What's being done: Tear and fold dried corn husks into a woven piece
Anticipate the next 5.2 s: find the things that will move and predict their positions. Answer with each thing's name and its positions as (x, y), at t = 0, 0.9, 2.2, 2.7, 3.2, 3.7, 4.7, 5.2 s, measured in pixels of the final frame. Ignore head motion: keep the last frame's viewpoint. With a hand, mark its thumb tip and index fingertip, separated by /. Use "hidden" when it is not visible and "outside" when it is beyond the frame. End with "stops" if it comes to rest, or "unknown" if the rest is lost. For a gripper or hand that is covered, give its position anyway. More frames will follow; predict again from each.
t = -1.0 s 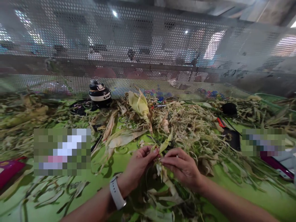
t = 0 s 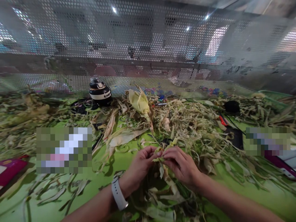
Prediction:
pale green braided corn husk strip: (162, 154) (161, 152) (163, 153) (163, 154) (164, 152) (166, 158) (166, 165) (170, 174)
left hand: (164, 154)/(160, 156) (164, 153)/(162, 151) (164, 155)/(163, 154) (166, 157)/(163, 155) (165, 156)/(166, 157) (167, 168)/(172, 168) (172, 171)/(162, 181) (174, 177)/(164, 187)
right hand: (165, 161)/(163, 160) (169, 154)/(166, 157) (170, 154)/(170, 157) (170, 153)/(170, 157) (168, 153)/(170, 148) (165, 155)/(170, 158) (165, 156)/(170, 161) (164, 161)/(176, 171)

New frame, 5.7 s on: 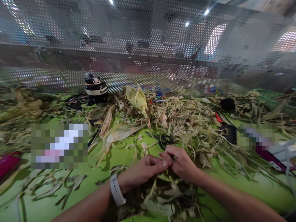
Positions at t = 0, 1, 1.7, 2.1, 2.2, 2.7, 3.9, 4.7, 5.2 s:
pale green braided corn husk strip: (167, 165) (159, 148) (162, 145) (159, 144) (160, 144) (158, 145) (167, 165) (165, 169) (164, 150)
left hand: (170, 165)/(157, 179) (162, 149)/(158, 154) (163, 152)/(159, 154) (162, 149)/(161, 158) (160, 148)/(161, 151) (160, 147)/(164, 145) (172, 172)/(167, 181) (171, 166)/(171, 184) (162, 150)/(167, 162)
right hand: (161, 155)/(172, 164) (167, 148)/(170, 153) (168, 148)/(170, 155) (172, 139)/(176, 147) (174, 138)/(177, 147) (156, 161)/(159, 167) (165, 153)/(167, 153) (163, 158)/(171, 166) (177, 138)/(178, 141)

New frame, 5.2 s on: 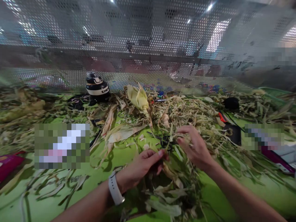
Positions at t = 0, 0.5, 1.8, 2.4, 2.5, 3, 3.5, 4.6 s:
pale green braided corn husk strip: (166, 151) (159, 148) (166, 150) (168, 150) (168, 150) (160, 147) (155, 144) (162, 146)
left hand: (165, 151)/(170, 163) (161, 145)/(159, 156) (169, 156)/(167, 165) (169, 156)/(170, 160) (170, 156)/(170, 161) (163, 147)/(161, 155) (156, 143)/(162, 138) (162, 154)/(168, 145)
right hand: (179, 139)/(180, 142) (166, 156)/(173, 166) (169, 149)/(166, 149) (171, 145)/(171, 148) (171, 145)/(173, 150) (166, 154)/(169, 163) (161, 159)/(161, 157) (166, 148)/(164, 150)

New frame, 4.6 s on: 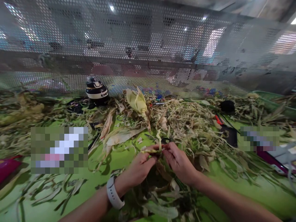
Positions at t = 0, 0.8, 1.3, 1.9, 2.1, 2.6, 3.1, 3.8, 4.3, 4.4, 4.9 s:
pale green braided corn husk strip: (160, 148) (159, 148) (153, 143) (161, 148) (161, 147) (158, 145) (156, 146) (161, 146) (162, 146) (162, 146) (159, 146)
left hand: (159, 157)/(166, 147) (162, 153)/(165, 149) (154, 145)/(152, 147) (159, 156)/(163, 150) (160, 155)/(161, 149) (161, 151)/(157, 147) (161, 151)/(156, 146) (161, 152)/(160, 149) (162, 156)/(161, 149) (162, 155)/(160, 149) (161, 152)/(158, 147)
right hand: (164, 151)/(162, 152) (163, 151)/(163, 158) (163, 157)/(160, 156) (165, 149)/(165, 152) (165, 149)/(166, 152) (166, 155)/(168, 148) (162, 165)/(157, 166) (166, 153)/(165, 156) (167, 148)/(168, 155) (166, 148)/(167, 154) (165, 147)/(165, 152)

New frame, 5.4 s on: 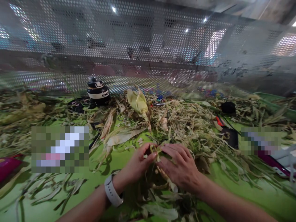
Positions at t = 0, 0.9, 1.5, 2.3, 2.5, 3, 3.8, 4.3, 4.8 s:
pale green braided corn husk strip: (156, 152) (160, 148) (160, 157) (161, 158) (161, 157) (160, 155) (161, 156) (158, 157) (153, 155)
left hand: (158, 153)/(160, 150) (162, 152)/(162, 155) (163, 158)/(162, 159) (161, 164)/(164, 153) (163, 162)/(162, 153) (158, 161)/(160, 149) (156, 162)/(160, 162) (154, 165)/(163, 160) (152, 164)/(152, 160)
right hand: (162, 162)/(159, 159) (170, 154)/(166, 150) (164, 161)/(165, 153) (164, 157)/(167, 155) (164, 157)/(167, 158) (164, 156)/(164, 156) (163, 156)/(164, 157) (158, 151)/(161, 155) (149, 147)/(153, 152)

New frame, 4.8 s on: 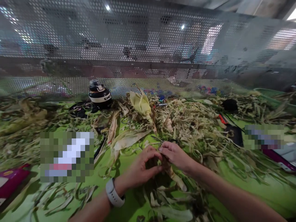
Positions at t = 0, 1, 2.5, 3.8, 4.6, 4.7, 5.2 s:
pale green braided corn husk strip: (162, 158) (160, 158) (156, 147) (156, 150) (161, 156) (160, 158) (159, 161)
left hand: (162, 167)/(162, 163) (160, 162)/(159, 158) (155, 155)/(154, 143) (156, 153)/(153, 145) (162, 166)/(157, 157) (164, 171)/(156, 158) (165, 169)/(161, 180)
right hand: (157, 150)/(161, 154) (161, 148)/(167, 158) (154, 159)/(157, 164) (161, 163)/(164, 163) (167, 151)/(165, 154) (164, 149)/(161, 153) (158, 157)/(156, 160)

